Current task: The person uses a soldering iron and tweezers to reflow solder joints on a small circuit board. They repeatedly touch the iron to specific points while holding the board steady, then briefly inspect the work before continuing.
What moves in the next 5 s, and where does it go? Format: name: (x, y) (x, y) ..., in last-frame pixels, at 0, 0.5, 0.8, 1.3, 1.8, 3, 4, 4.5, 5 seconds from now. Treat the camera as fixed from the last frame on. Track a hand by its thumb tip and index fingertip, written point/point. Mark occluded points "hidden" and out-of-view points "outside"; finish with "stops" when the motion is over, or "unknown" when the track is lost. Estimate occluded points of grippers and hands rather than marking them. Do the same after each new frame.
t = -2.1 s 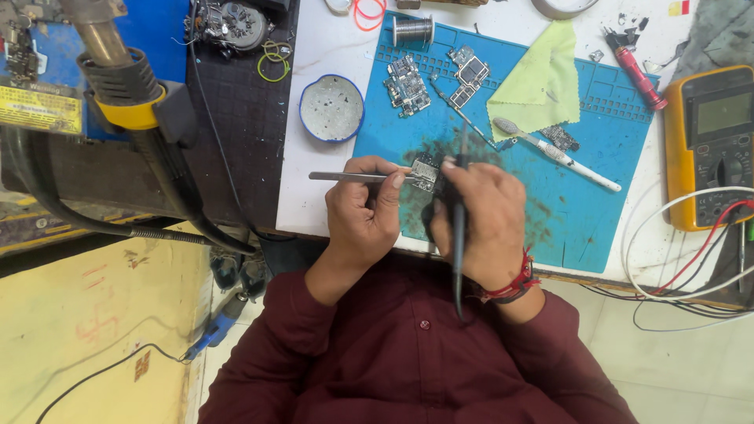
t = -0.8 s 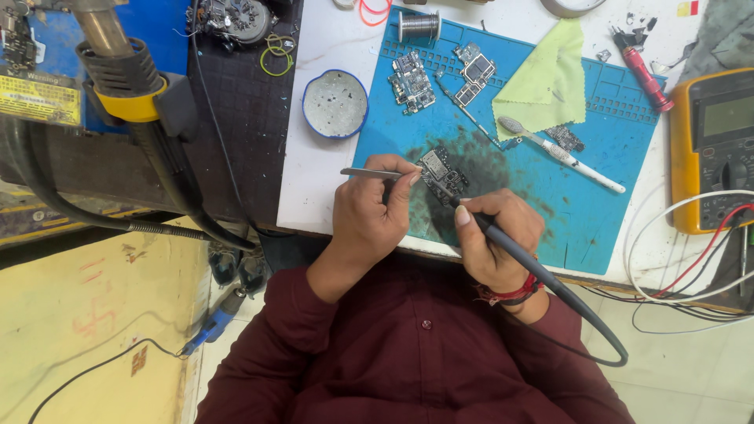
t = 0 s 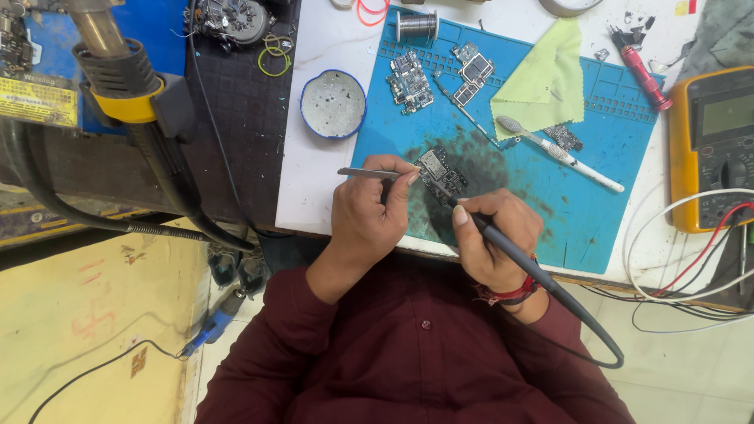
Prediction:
right hand: (459, 205)/(468, 208) (459, 207)/(467, 209) (458, 205)/(468, 208) (458, 207)/(466, 209) (456, 208)/(465, 207) (464, 201)/(472, 201) (474, 200)/(482, 186) (462, 203)/(467, 199) (459, 204)/(463, 200)

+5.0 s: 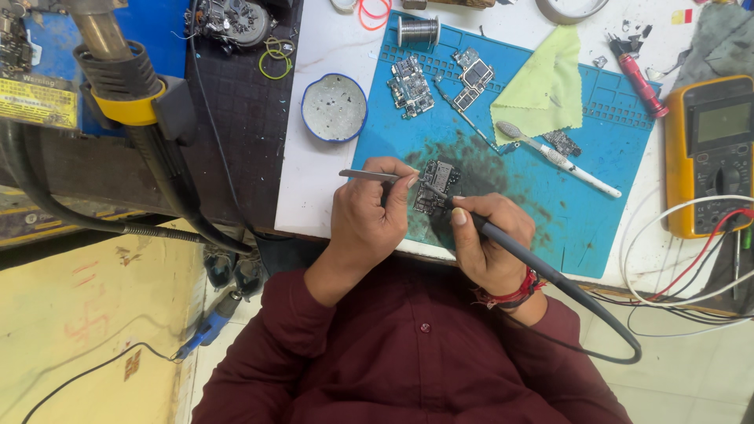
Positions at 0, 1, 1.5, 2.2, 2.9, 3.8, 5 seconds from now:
dark grey soldering iron: (496, 234) (493, 234) (499, 236) (467, 214) (488, 214) (497, 234) (499, 233)
right hand: (457, 207)/(462, 204) (456, 206)/(461, 202) (465, 206)/(467, 193) (426, 203)/(464, 165) (466, 191)/(491, 170) (467, 204)/(471, 206) (471, 198)/(474, 182)

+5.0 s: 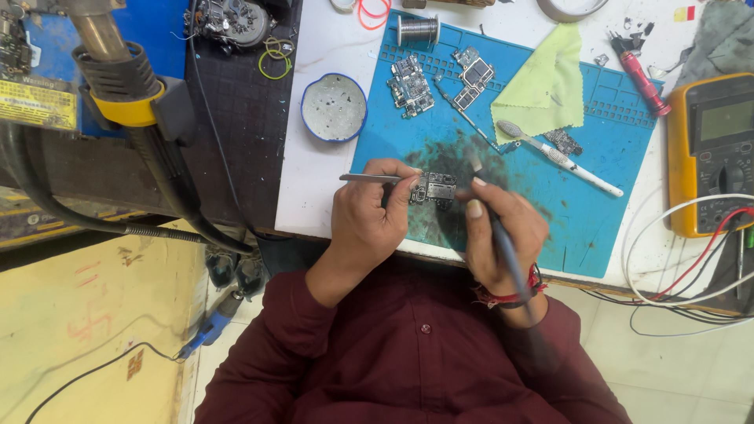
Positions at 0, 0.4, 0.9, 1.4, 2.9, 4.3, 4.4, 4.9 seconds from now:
dark grey soldering iron: (501, 233) (461, 211) (460, 207) (483, 220) (498, 237) stops
small dark circuit board with silver shield: (432, 187) (428, 184) (427, 161) (432, 175) stops
right hand: (473, 198)/(475, 181) (435, 204)/(453, 168) (439, 207)/(451, 170) (460, 207)/(483, 182) (467, 207)/(471, 210) stops

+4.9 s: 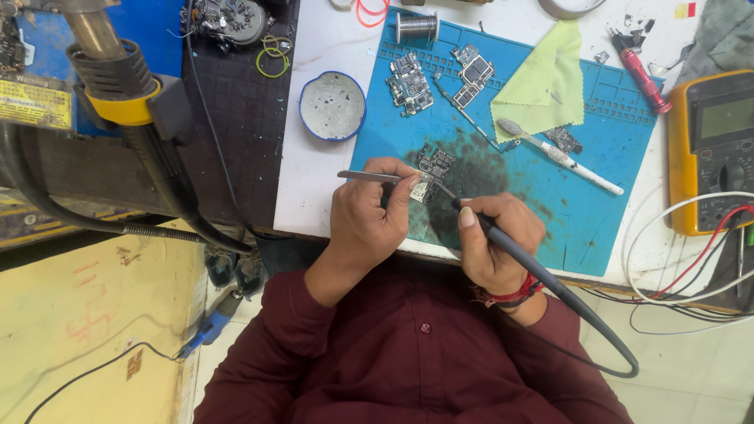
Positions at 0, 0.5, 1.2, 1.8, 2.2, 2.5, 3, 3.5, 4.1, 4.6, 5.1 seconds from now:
dark grey soldering iron: (498, 237) (498, 236) (501, 235) (507, 221) (499, 228) (497, 226) (465, 224) (478, 215) (488, 234) stops
right hand: (467, 205)/(472, 208) (466, 206)/(469, 207) (471, 206)/(474, 201) (482, 198)/(493, 182) (472, 198)/(478, 176) (471, 195)/(481, 172) (444, 200)/(446, 179) (455, 206)/(490, 172) (452, 204)/(464, 202) stops

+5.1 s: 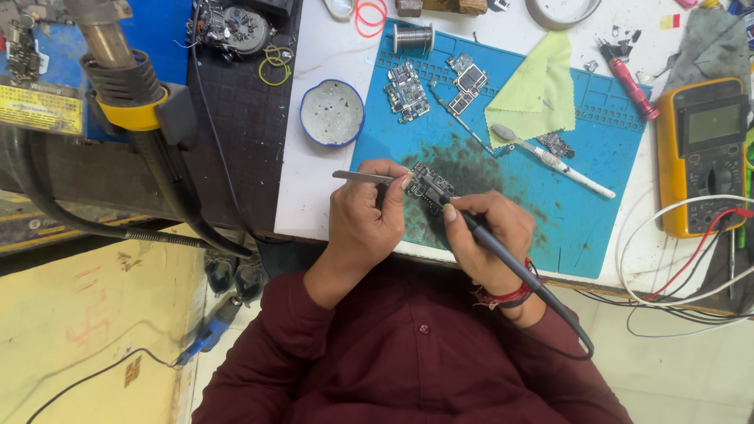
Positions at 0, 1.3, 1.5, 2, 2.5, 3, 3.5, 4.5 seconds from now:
dark grey soldering iron: (483, 236) (519, 170) (528, 189) (505, 206) stops
metal tweezers: (373, 178) (381, 86) (396, 91) (396, 110) (399, 107) stops
left hand: (404, 175)/(399, 172) (412, 100)/(408, 91) (422, 113)/(418, 101) (416, 133)/(415, 128) stops
right hand: (450, 206)/(458, 203) (487, 158)/(491, 142) (481, 175)/(483, 167) (461, 192)/(472, 187) stops

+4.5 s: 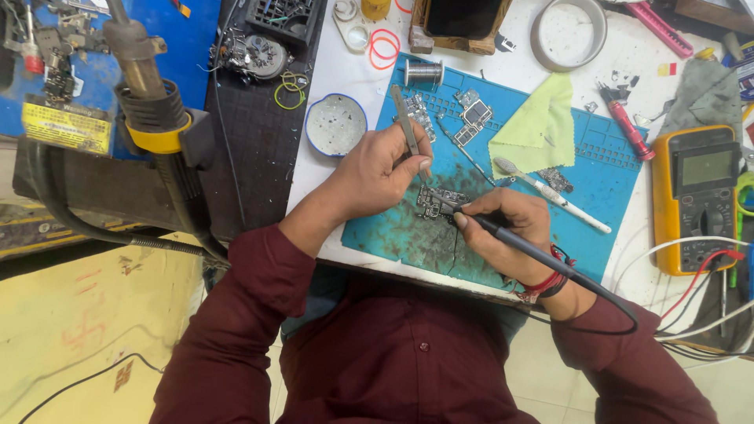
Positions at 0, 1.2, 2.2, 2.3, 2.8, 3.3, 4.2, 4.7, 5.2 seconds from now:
dark grey soldering iron: (504, 234) (504, 236) (505, 238) (504, 239) (505, 239) (520, 235) (477, 203) (499, 207) (513, 228)
metal tweezers: (409, 133) (409, 132) (409, 131) (409, 132) (409, 132) (410, 132) (365, 175) (367, 191) (379, 198)
left hand: (425, 161)/(424, 154) (427, 161)/(424, 153) (425, 163)/(425, 154) (424, 163)/(424, 154) (426, 163)/(425, 154) (425, 160)/(423, 153) (401, 176)/(393, 170) (405, 190)/(399, 182) (412, 194)/(408, 190)
right hand: (461, 218)/(471, 213) (461, 220)/(470, 216) (462, 224)/(470, 219) (461, 221)/(470, 217) (464, 222)/(471, 217) (476, 212)/(478, 207) (454, 223)/(449, 152) (471, 197)/(480, 145) (471, 216)/(480, 212)

